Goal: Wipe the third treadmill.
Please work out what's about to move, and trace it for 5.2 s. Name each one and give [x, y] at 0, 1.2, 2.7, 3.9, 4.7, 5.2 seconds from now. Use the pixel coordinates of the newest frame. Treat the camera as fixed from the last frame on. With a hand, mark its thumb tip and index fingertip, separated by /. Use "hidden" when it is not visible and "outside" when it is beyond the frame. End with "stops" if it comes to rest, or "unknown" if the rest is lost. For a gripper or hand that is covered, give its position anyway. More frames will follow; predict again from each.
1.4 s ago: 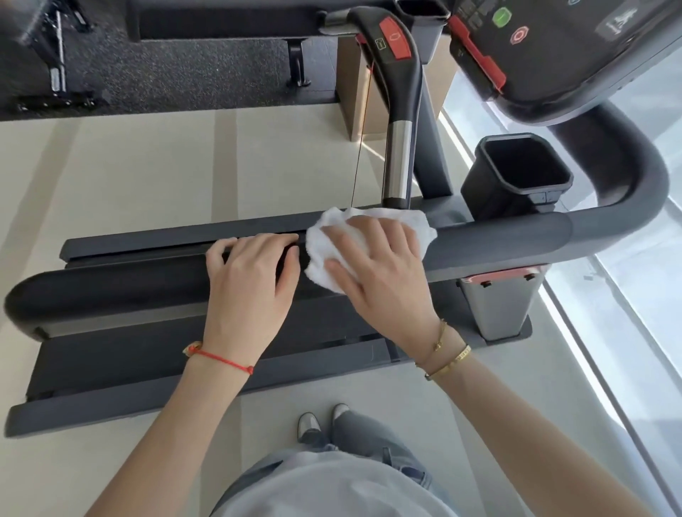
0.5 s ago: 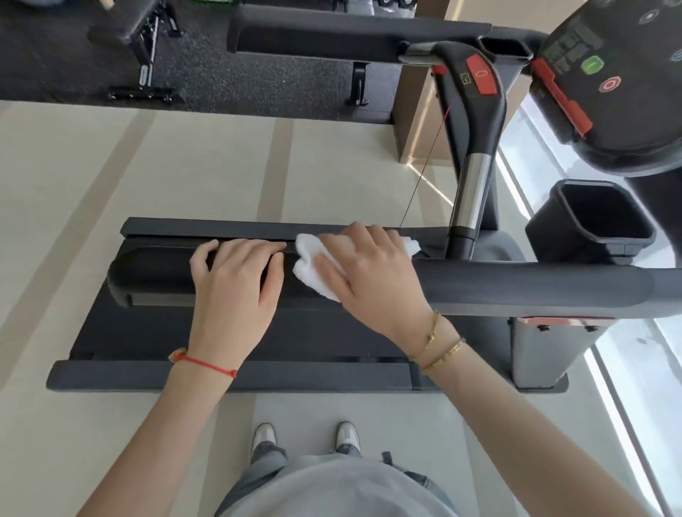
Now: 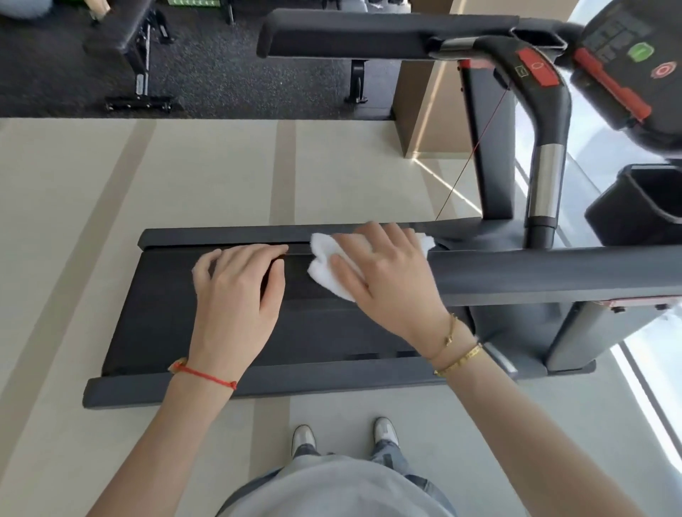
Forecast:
white cleaning cloth: [357, 262] [332, 261] [458, 260] outside [635, 174] [626, 177]
left hand: [274, 264]/[282, 255] [236, 268]/[252, 254] [376, 260]/[377, 255] [634, 244]/[624, 239] [649, 183]/[626, 183] [643, 191]/[615, 181]
right hand: [345, 250]/[348, 246] [314, 267]/[314, 243] [442, 258]/[439, 237] outside [643, 175]/[621, 157] [634, 175]/[611, 158]

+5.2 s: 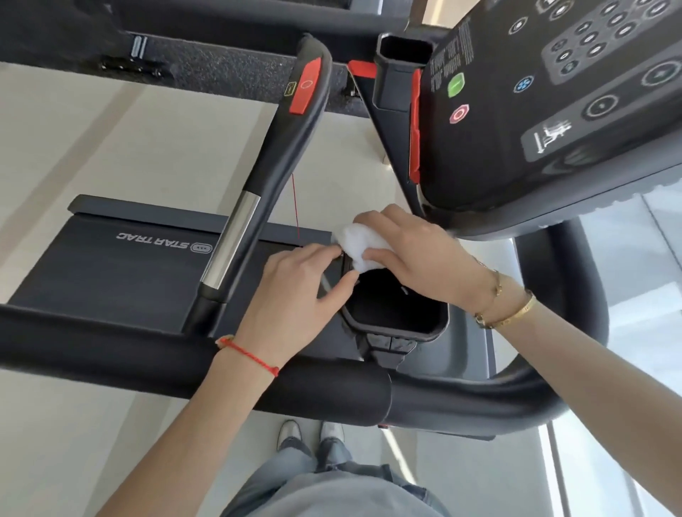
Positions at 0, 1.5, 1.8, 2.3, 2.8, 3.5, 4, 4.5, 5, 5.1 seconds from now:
white cleaning cloth: [363, 246] [435, 294] [438, 275] [413, 260] [403, 256] [429, 288] [434, 298] [432, 271] [397, 248] [363, 243]
left hand: [352, 273]/[343, 250] [351, 269]/[351, 254] [351, 269]/[349, 255] [352, 270]/[352, 252] [352, 269]/[351, 249] [352, 269]/[352, 252] [351, 270]/[350, 259] [351, 271]/[348, 256] [352, 272]/[350, 253] [352, 273]/[347, 268]
right hand: [366, 247]/[357, 218] [419, 308]/[444, 300] [420, 279]/[440, 272] [414, 284]/[425, 234] [405, 270]/[399, 224] [420, 298]/[450, 254] [421, 290]/[439, 290] [422, 263]/[438, 269] [396, 272]/[401, 226] [370, 264]/[362, 219]

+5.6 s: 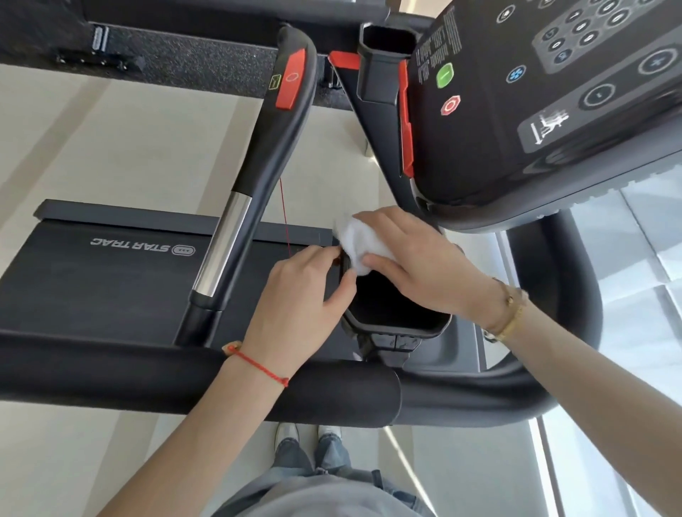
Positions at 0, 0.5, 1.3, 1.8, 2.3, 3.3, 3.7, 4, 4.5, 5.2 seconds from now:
white cleaning cloth: [362, 242] [429, 271] [392, 322] [385, 316] [389, 307] [437, 296] [433, 285] [385, 248] [376, 251] [422, 263]
left hand: [352, 269]/[347, 252] [354, 268]/[350, 249] [336, 262]/[346, 252] [340, 263]/[346, 250] [341, 265]/[349, 246] stops
right hand: [366, 254]/[361, 215] [421, 281]/[440, 249] [368, 343]/[377, 308] [360, 333]/[378, 314] [358, 325]/[387, 318] [424, 305]/[451, 262] [424, 296]/[451, 251] [385, 263]/[381, 214] [376, 264]/[366, 217] [415, 270]/[441, 225]

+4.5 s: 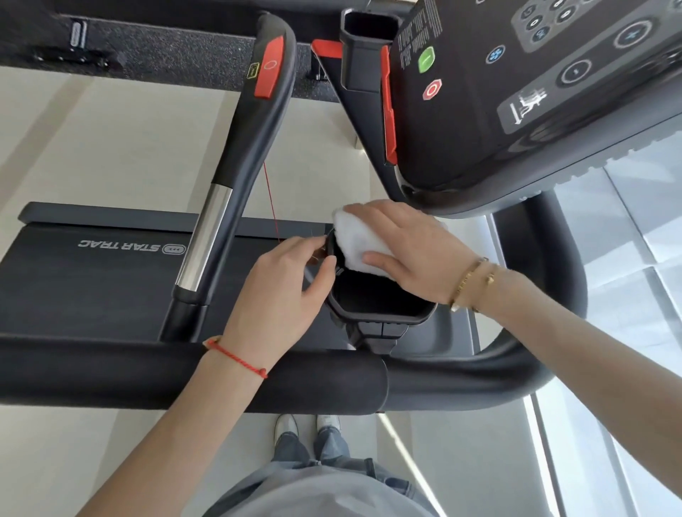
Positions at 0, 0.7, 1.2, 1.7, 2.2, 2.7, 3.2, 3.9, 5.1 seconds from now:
white cleaning cloth: [362, 240] [409, 250] [381, 240] [394, 248] [411, 282] [412, 277] [372, 315] [346, 271] [366, 369]
left hand: [332, 255]/[331, 239] [331, 255]/[335, 237] [332, 256]/[334, 237] [332, 255]/[335, 234] [332, 255]/[335, 234] [331, 255]/[338, 236] [329, 258]/[333, 241] [289, 302]/[298, 273] [204, 363]/[216, 344]
right hand: [363, 252]/[351, 206] [401, 257]/[427, 212] [387, 256]/[380, 200] [395, 269]/[395, 211] [404, 288]/[437, 235] [411, 288]/[422, 232] [350, 328]/[363, 294] [334, 245]/[352, 271] [309, 399]/[319, 346]

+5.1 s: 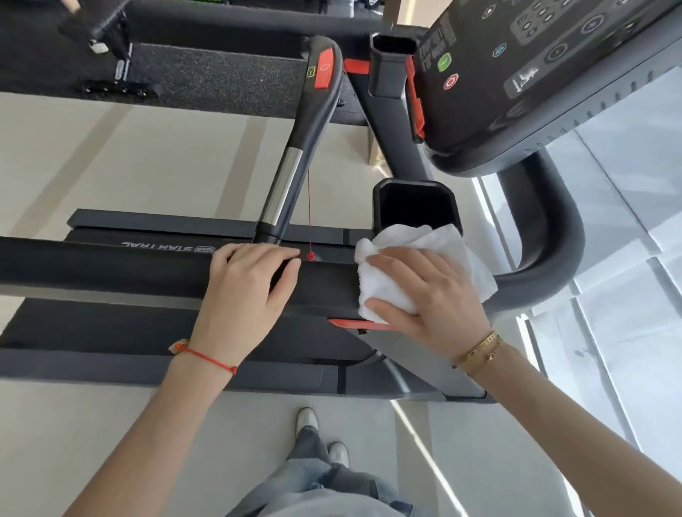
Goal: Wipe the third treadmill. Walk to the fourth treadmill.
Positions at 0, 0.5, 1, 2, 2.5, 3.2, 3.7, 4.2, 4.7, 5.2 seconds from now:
white cleaning cloth: [413, 270] [298, 270] [73, 253] outside outside outside outside outside outside outside
left hand: [294, 262]/[294, 259] [185, 253]/[192, 250] outside outside outside outside outside outside outside outside
right hand: [370, 293]/[375, 259] [247, 285]/[268, 249] [8, 263]/[51, 228] outside outside outside outside outside outside outside

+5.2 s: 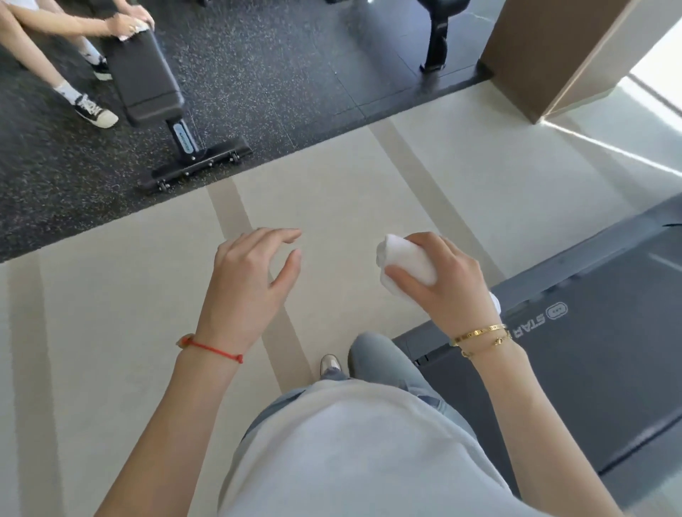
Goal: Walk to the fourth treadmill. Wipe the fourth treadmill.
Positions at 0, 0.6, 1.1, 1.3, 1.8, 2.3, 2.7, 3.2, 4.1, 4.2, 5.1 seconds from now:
white cleaning cloth: [413, 267] [489, 125] [582, 42] [618, 26] outside outside outside outside outside outside outside
left hand: [293, 252]/[295, 239] [411, 76]/[415, 73] outside outside outside outside outside outside outside outside outside
right hand: [392, 268]/[406, 247] [471, 121]/[487, 115] [565, 38]/[582, 38] [603, 20]/[619, 23] outside outside outside outside outside outside outside

